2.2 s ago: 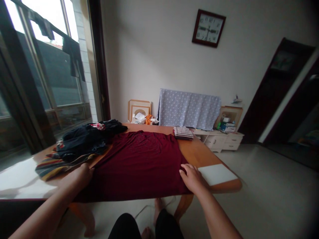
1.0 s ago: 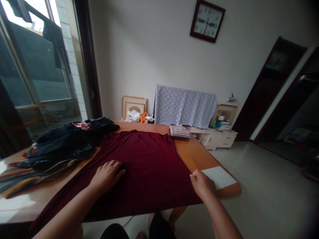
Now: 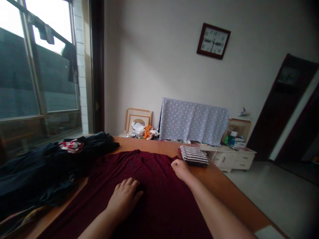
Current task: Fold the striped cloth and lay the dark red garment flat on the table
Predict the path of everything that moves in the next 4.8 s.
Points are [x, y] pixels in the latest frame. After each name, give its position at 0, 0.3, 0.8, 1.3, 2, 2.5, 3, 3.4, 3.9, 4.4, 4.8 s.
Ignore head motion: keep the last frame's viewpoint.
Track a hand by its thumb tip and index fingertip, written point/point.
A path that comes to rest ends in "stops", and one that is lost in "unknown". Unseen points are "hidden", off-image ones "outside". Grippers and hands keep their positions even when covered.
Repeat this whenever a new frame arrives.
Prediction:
right hand: [174, 165]/[172, 167] [157, 159]/[156, 161] [163, 157]/[164, 156] [161, 154]/[162, 155] [174, 151]/[173, 150] [179, 167]/[183, 168] [198, 174]/[201, 180] [188, 165]/[191, 164] [196, 159]/[194, 160] [183, 159]/[182, 163] [178, 159]/[177, 162]

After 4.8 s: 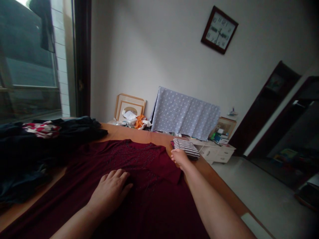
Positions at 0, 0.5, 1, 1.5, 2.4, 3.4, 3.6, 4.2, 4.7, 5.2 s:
dark red shirt: [131, 189] [130, 189] [132, 192] [137, 196] [140, 193] [152, 178] [153, 179] [149, 182] [141, 199] [137, 215]
left hand: [132, 184]/[131, 178] [132, 183]/[131, 178] [132, 184]/[131, 177] [134, 185]/[129, 178] [145, 153]/[143, 155] [165, 143]/[162, 141] [164, 143]/[164, 140] [171, 156]/[168, 152] [141, 179]/[140, 173] [122, 193]/[123, 183]
right hand: [171, 152]/[171, 155] [162, 152]/[160, 150] [181, 171]/[183, 175] [184, 175]/[186, 178] [183, 177]/[185, 178] [189, 174]/[189, 174] [188, 174]/[189, 172] [187, 176]/[186, 172] [186, 178]/[184, 174] [201, 186]/[203, 192]

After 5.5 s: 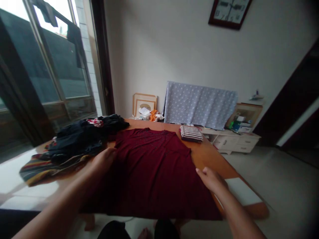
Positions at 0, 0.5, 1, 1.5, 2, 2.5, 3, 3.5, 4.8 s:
dark red shirt: [149, 171] [147, 171] [147, 173] [146, 176] [141, 167] [145, 155] [147, 155] stops
left hand: [117, 153]/[117, 151] [113, 174]/[115, 165] [104, 177]/[105, 167] [102, 180]/[104, 169] [109, 144]/[109, 146] [117, 134]/[118, 134] [118, 134]/[115, 134] [119, 129]/[118, 129] [118, 138]/[116, 139]
right hand: [198, 170]/[203, 178] [203, 174]/[205, 178] [205, 182]/[210, 190] [206, 181]/[209, 186] [170, 161]/[172, 165] [154, 156]/[154, 159] stops

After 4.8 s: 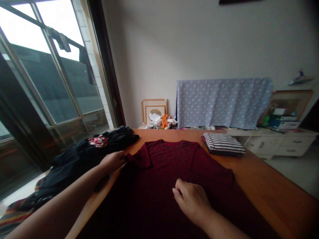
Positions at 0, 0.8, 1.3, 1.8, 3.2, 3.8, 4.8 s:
dark red shirt: [167, 189] [169, 183] [171, 180] [174, 178] [169, 184] [164, 193] [166, 210]
left hand: [125, 160]/[122, 162] [146, 143]/[143, 146] [148, 142]/[145, 142] [154, 141]/[153, 139] unknown
right hand: [177, 189]/[179, 194] [178, 189]/[178, 193] [178, 189]/[178, 191] [178, 189]/[178, 191] [177, 189]/[180, 193] [177, 190]/[179, 196] [218, 163]/[215, 168]

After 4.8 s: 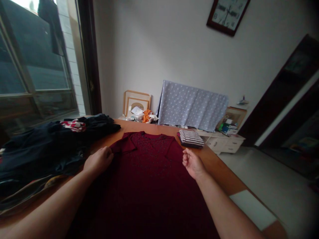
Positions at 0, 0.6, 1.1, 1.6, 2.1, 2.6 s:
dark red shirt: [146, 183] [137, 179] [133, 179] [130, 182] stops
left hand: [113, 155]/[110, 156] [96, 148]/[96, 147] [92, 150]/[93, 147] [100, 151]/[104, 150] [110, 155]/[110, 155] [101, 155]/[104, 151]
right hand: [186, 149]/[184, 153] [157, 154]/[159, 158] [109, 159]/[115, 153] [115, 137]/[117, 138] [114, 143]/[117, 145] [115, 147]/[118, 147]

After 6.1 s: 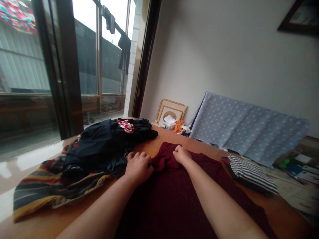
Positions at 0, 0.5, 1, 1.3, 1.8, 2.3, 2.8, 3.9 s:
dark red shirt: [177, 200] [177, 200] [177, 200] [176, 200] [176, 198] [175, 200] [175, 201] [188, 218]
left hand: [151, 166]/[149, 166] [151, 166]/[150, 165] [152, 165]/[150, 166] [157, 167]/[150, 165] [158, 170]/[150, 165] [157, 169]/[148, 164] [156, 169]/[149, 164] [151, 179]/[148, 166]
right hand: [175, 153]/[176, 153] [174, 168]/[174, 166] [180, 166]/[181, 167] [174, 162]/[177, 163] [164, 143]/[165, 146] [165, 143]/[165, 141] [174, 149]/[173, 150] [151, 185]/[152, 172]

